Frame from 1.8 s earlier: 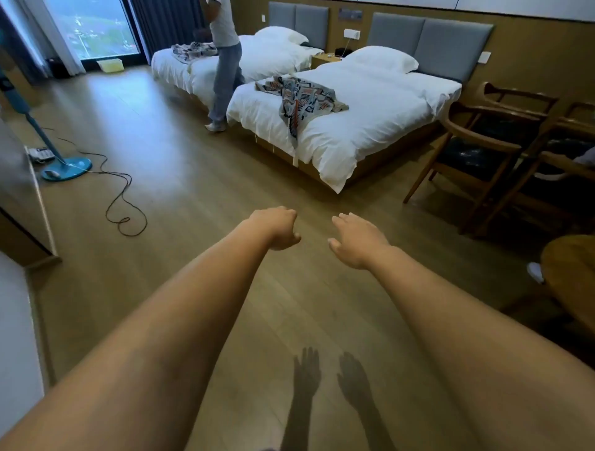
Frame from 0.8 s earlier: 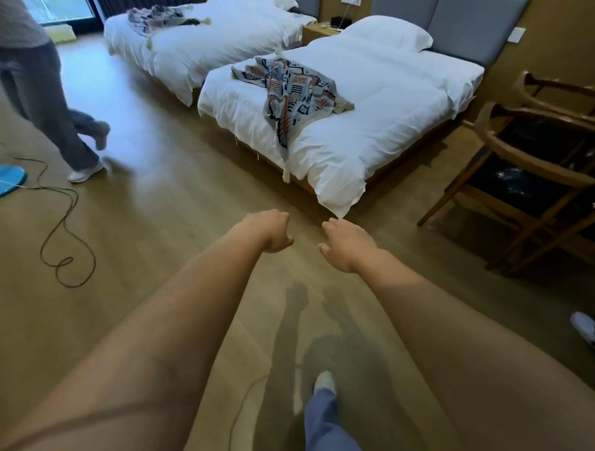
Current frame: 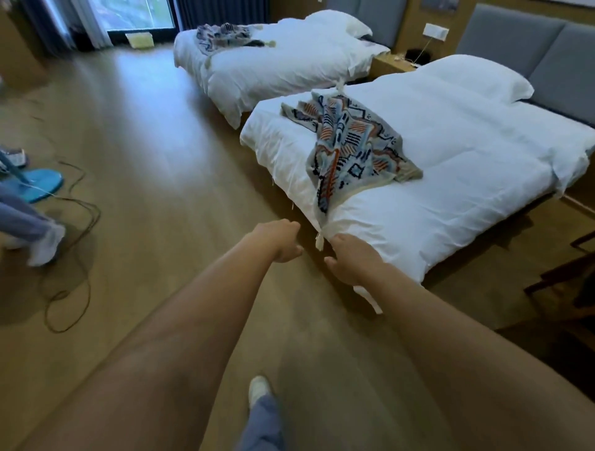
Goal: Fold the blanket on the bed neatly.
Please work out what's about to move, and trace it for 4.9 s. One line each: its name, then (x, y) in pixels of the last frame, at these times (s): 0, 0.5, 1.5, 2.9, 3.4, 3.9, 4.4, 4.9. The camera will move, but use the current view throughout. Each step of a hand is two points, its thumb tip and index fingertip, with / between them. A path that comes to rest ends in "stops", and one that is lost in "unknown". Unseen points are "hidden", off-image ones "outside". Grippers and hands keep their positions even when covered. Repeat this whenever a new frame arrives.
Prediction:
patterned knit blanket with tassels: (351, 141) (351, 141) (351, 141) (335, 140) (337, 145) (345, 152) (330, 148) (324, 163)
left hand: (301, 247)/(294, 226) (277, 149)/(274, 139) (296, 98)/(296, 95) (277, 110)/(268, 106) (280, 112)/(285, 118) (294, 116)/(288, 121) (353, 149)/(347, 152) (372, 175)/(370, 175)
right hand: (325, 255)/(330, 243) (292, 157)/(296, 152) (306, 98)/(309, 99) (280, 114)/(282, 110) (290, 115)/(294, 115) (313, 121)/(318, 120) (365, 149)/(369, 150) (393, 173)/(405, 174)

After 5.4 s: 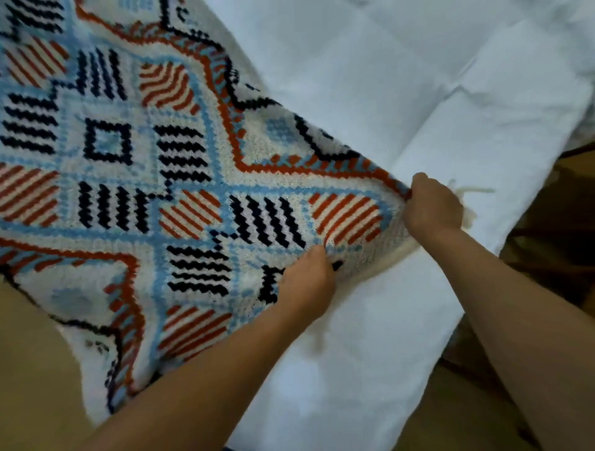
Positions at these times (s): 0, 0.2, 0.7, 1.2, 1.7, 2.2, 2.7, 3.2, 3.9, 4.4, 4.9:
patterned knit blanket with tassels: (144, 163) (187, 160) (225, 174) (200, 170) (202, 176) (203, 170) (182, 171) (170, 162) (181, 138) stops
left hand: (328, 252)/(327, 262) (380, 219)/(377, 230) (383, 268)/(378, 232) (360, 300)/(355, 260) (319, 320)/(312, 323) (339, 417)/(331, 373) (234, 414)/(253, 391) outside outside outside outside
right hand: (418, 196)/(416, 190) (486, 152)/(488, 142) (416, 179)/(434, 160) (389, 212)/(416, 209) (337, 286)/(341, 290) (352, 318)/(361, 322) (273, 417)/(278, 399) (304, 446)/(333, 430) (76, 275)/(95, 240) outside outside

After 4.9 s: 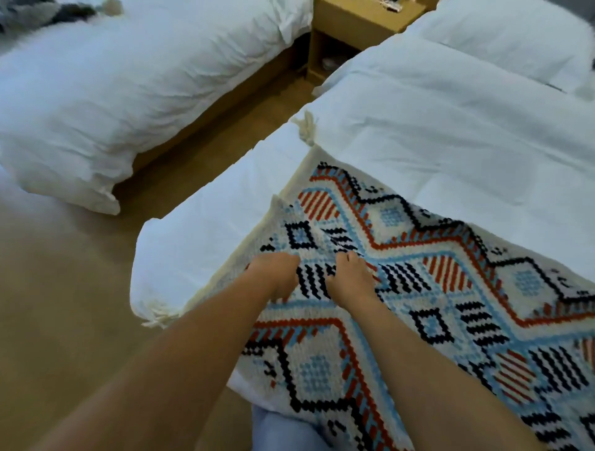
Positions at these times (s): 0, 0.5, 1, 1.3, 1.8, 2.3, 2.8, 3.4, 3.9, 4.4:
patterned knit blanket with tassels: (423, 324) (423, 324) (373, 296) (370, 259) (359, 271) (401, 314) (401, 314) (401, 314) (447, 327) (414, 309)
left hand: (295, 267)/(291, 264) (307, 172)/(302, 168) (327, 157)/(309, 154) (342, 106)/(338, 112) (340, 137)/(334, 130) (339, 198)/(341, 180) (376, 302)/(378, 277) outside outside outside
right hand: (331, 271)/(336, 254) (362, 196)/(366, 189) (369, 183)/(373, 182) (387, 137)/(384, 141) (364, 160)/(376, 151) (337, 205)/(354, 194) (378, 303)/(397, 290) outside outside outside

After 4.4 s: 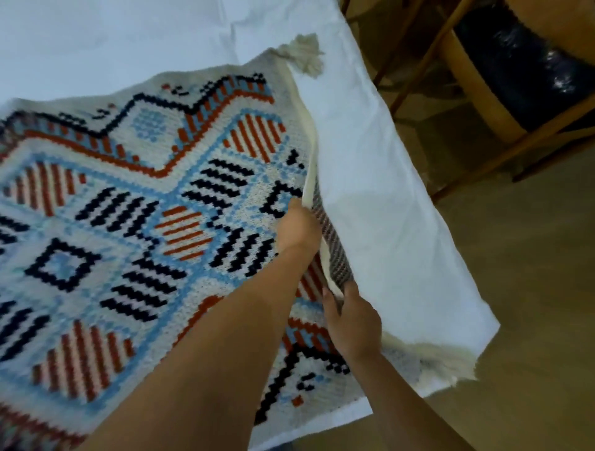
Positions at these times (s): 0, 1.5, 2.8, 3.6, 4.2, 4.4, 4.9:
patterned knit blanket with tassels: (121, 251) outside outside outside outside outside outside
left hand: (300, 208)/(302, 212) outside outside outside outside outside outside
right hand: (324, 287)/(337, 290) outside outside outside outside outside outside

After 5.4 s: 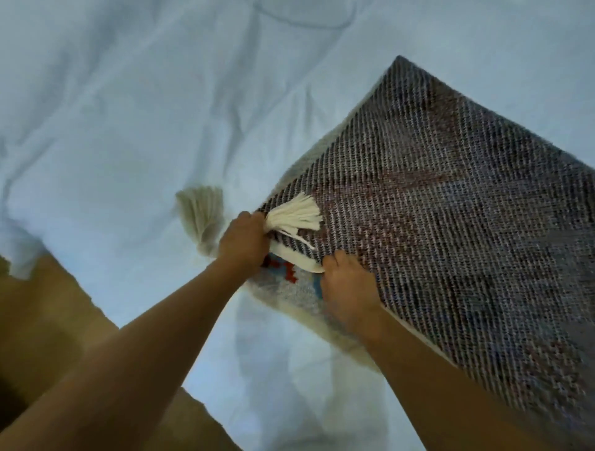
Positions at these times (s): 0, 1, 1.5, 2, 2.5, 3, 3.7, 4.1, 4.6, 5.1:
patterned knit blanket with tassels: (456, 242) (419, 265) (415, 257) (412, 244) (398, 226) (410, 222) (454, 256) (477, 270) (495, 274) (546, 298)
left hand: (262, 228)/(260, 225) (190, 244)/(188, 248) (258, 260)/(238, 289) (293, 175)/(289, 183) (291, 158)/(288, 165) (297, 172)/(289, 165) (438, 411)/(443, 351) (462, 399)/(459, 369) (556, 443)/(536, 395) outside
right hand: (324, 275)/(325, 260) (279, 304)/(270, 290) (270, 286)/(281, 285) (319, 166)/(325, 185) (312, 141)/(315, 149) (305, 175)/(307, 174) (441, 416)/(455, 373) outside/(528, 446) outside outside

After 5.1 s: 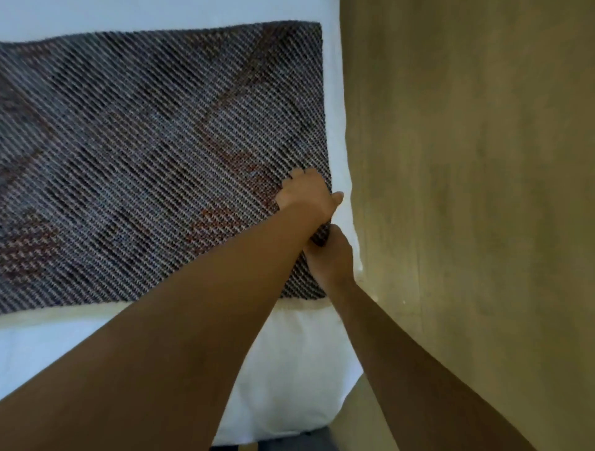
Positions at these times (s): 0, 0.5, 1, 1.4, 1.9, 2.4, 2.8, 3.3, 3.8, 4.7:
patterned knit blanket with tassels: (139, 163) (149, 157) (32, 167) outside outside outside outside outside (18, 167) (35, 167)
left hand: (339, 191)/(305, 172) (305, 151)/(301, 147) (155, 122)/(127, 141) outside outside outside outside outside outside (25, 78)/(27, 49)
right hand: (303, 232)/(312, 238) (288, 239)/(301, 247) (72, 247)/(87, 252) outside outside outside outside outside/(11, 64) (19, 51)/(75, 49) (29, 93)/(42, 60)

